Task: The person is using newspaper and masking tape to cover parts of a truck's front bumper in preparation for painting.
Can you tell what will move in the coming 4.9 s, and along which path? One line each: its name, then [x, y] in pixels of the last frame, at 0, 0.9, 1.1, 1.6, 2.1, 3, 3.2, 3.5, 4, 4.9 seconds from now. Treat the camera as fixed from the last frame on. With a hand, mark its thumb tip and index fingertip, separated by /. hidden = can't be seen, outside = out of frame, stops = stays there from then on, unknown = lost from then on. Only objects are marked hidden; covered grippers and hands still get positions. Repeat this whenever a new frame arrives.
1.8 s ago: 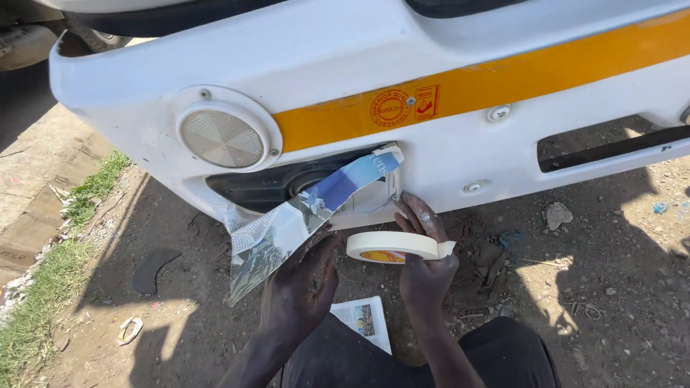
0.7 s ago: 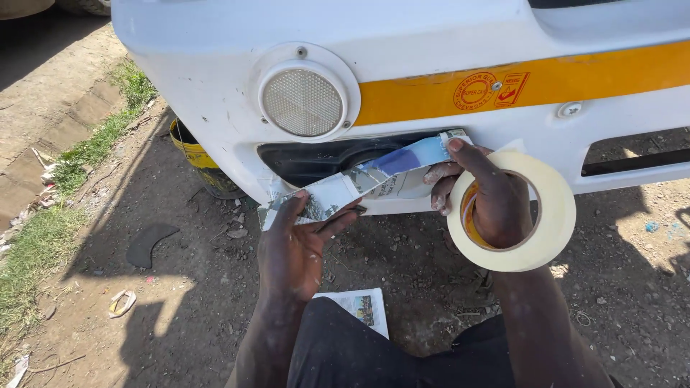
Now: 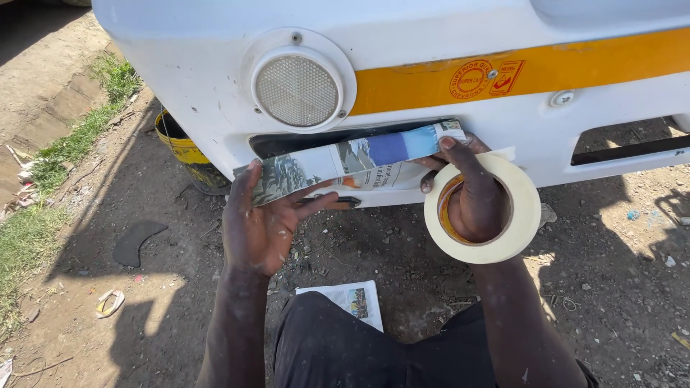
roll of masking tape: [482, 208] [499, 206] [495, 208] [470, 210] [457, 222] [338, 203] [329, 203] [470, 220] [460, 175] [460, 177]
left hand: [251, 170]/[281, 160] [256, 182]/[291, 177] [270, 174]/[278, 171] [279, 167]/[262, 173] [284, 159]/[267, 149] [293, 189]/[291, 173] [305, 192]/[295, 194] [264, 172]/[256, 172] [253, 145]/[244, 146] [251, 146]/[247, 150]
right hand: [451, 148]/[442, 134] [482, 140]/[450, 116] [459, 150]/[447, 137] [436, 145]/[443, 154] [436, 149]/[458, 149] [336, 214]/[332, 184] [321, 215]/[313, 181] [430, 198]/[444, 200] [406, 129]/[430, 133] [409, 133]/[425, 138]

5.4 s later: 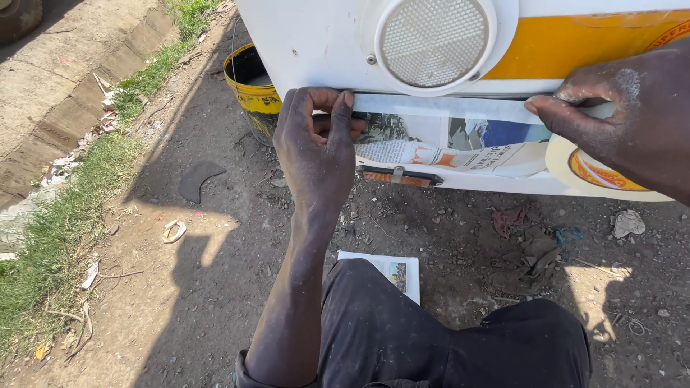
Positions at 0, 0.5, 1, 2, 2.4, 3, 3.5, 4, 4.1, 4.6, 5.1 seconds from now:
roll of masking tape: [606, 162] [603, 157] [600, 155] [590, 158] [596, 160] [580, 161] [573, 157] [587, 154] [586, 154] outside [637, 159]
newspaper strip with blue picture: [464, 130] [465, 129] [465, 132] [478, 127] stops
left hand: [352, 101]/[345, 107] [346, 100]/[340, 100] [350, 99]/[344, 109] [347, 99]/[341, 100] [345, 110]/[345, 95] [393, 142]/[405, 99] [377, 150]/[397, 110] [423, 158]/[448, 111] [439, 161]/[461, 113] [440, 160]/[467, 115] [454, 173]/[495, 128]
right hand: [537, 104]/[562, 126] [542, 108]/[551, 117] [544, 110]/[558, 122] [539, 99]/[558, 95] [545, 101]/[566, 112] [543, 104]/[572, 115] [546, 103]/[586, 106] [554, 94]/[594, 105] [551, 91]/[590, 92] [645, 99]/[673, 85] [623, 96]/[668, 105]

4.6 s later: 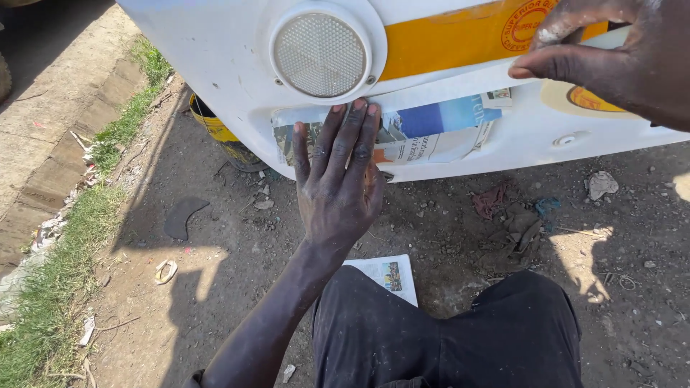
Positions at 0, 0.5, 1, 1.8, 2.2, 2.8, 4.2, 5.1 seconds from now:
roll of masking tape: [596, 84] [534, 126] [574, 130] [551, 132] [530, 119] [576, 152] [517, 184] [522, 211]
left hand: [370, 160]/[375, 115] [386, 169]/[401, 122] [409, 163]/[431, 117] [441, 164]/[476, 113] [460, 171]/[476, 128] [468, 163]/[474, 112] [465, 148]/[451, 145] [262, 157]/[247, 126]
right hand: [522, 72]/[543, 55] [506, 73]/[547, 73] [514, 79]/[553, 72] [523, 78]/[563, 76] [512, 69]/[570, 59] [604, 93]/[610, 91] [514, 104]/[520, 74] [503, 127]/[507, 85]

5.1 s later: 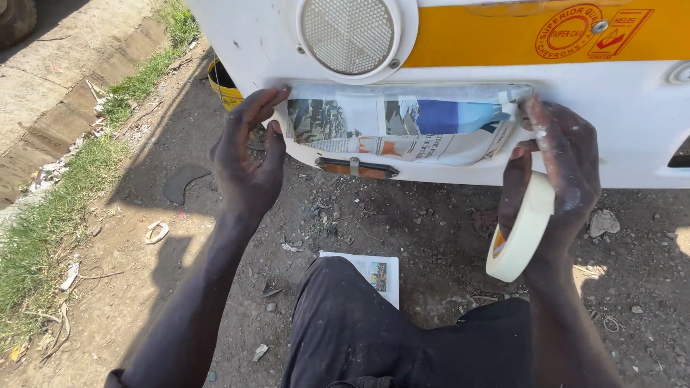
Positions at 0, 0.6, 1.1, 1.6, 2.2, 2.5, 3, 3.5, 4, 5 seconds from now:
roll of masking tape: [520, 226] [348, 219] [299, 182] [327, 205] [629, 235] outside outside [502, 239] [463, 253] [327, 228]
newspaper strip with blue picture: [401, 116] [401, 116] [411, 118] [427, 120] [597, 126] [655, 152] [624, 260] [568, 306] stops
left hand: [276, 127]/[267, 92] [287, 94]/[277, 86] [281, 95]/[260, 95] [285, 91]/[266, 94] [282, 98]/[277, 90] [289, 101]/[286, 94] [293, 103]/[287, 96] [318, 143]/[279, 106] [301, 149]/[280, 124] [294, 158]/[259, 132]
right hand: [517, 141]/[529, 99] [344, 160]/[327, 149] [285, 123]/[282, 116] [332, 133]/[336, 135] outside/[654, 152] outside outside [501, 173]/[533, 127] [469, 191]/[517, 152] [324, 165]/[318, 156]

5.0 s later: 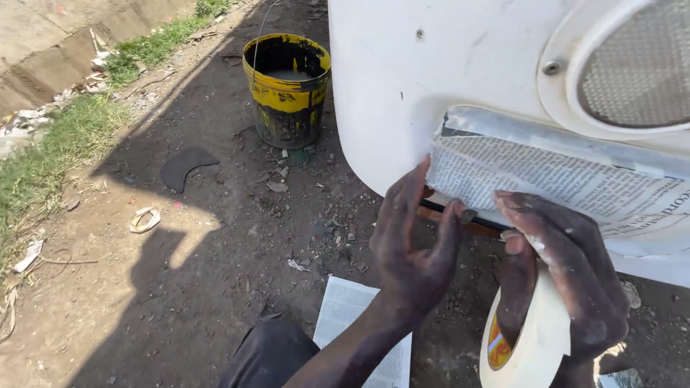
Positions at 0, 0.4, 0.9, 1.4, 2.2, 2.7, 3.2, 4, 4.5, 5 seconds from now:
roll of masking tape: [523, 329] [400, 241] [375, 209] [384, 209] [402, 219] [387, 287] [361, 227] [362, 211] [367, 209] [376, 209]
left hand: [458, 207]/[423, 165] [402, 194]/[399, 153] [381, 154]/[371, 103] [387, 112]/[404, 97] [418, 114]/[411, 116] [402, 130]/[410, 134] [351, 200]/[355, 163] [393, 81]/[406, 79] [391, 84]/[402, 88] [401, 107]/[417, 94]
right hand: [513, 230]/[513, 219] [394, 156]/[418, 136] [394, 139]/[405, 142] [426, 122]/[427, 137] [439, 127]/[445, 131] [394, 207]/[432, 190] [346, 221]/[371, 191] [393, 150]/[395, 173] [405, 139]/[399, 173] [412, 149]/[408, 187]

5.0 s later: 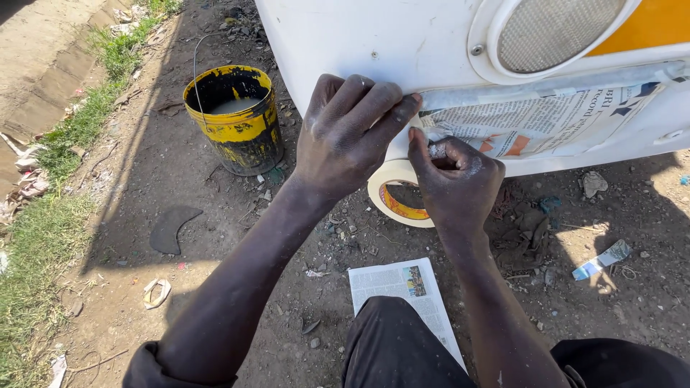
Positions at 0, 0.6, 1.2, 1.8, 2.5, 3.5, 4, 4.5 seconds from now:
roll of masking tape: [405, 193] [410, 196] [423, 204] [424, 205] [426, 195] [434, 209] [384, 284] [403, 282]
left hand: [406, 110]/[418, 97] [435, 69]/[448, 63] [437, 111]/[412, 95] [422, 110]/[425, 100] [419, 108]/[430, 93] [449, 130]/[437, 106] [449, 134]/[436, 105] [464, 196]/[410, 151]
right hand: [416, 136]/[423, 166] [422, 139]/[432, 172] [425, 137]/[424, 166] [428, 140]/[427, 161] [432, 135]/[429, 155] [447, 148]/[432, 168] [408, 223]/[403, 247] [435, 239]/[425, 251]

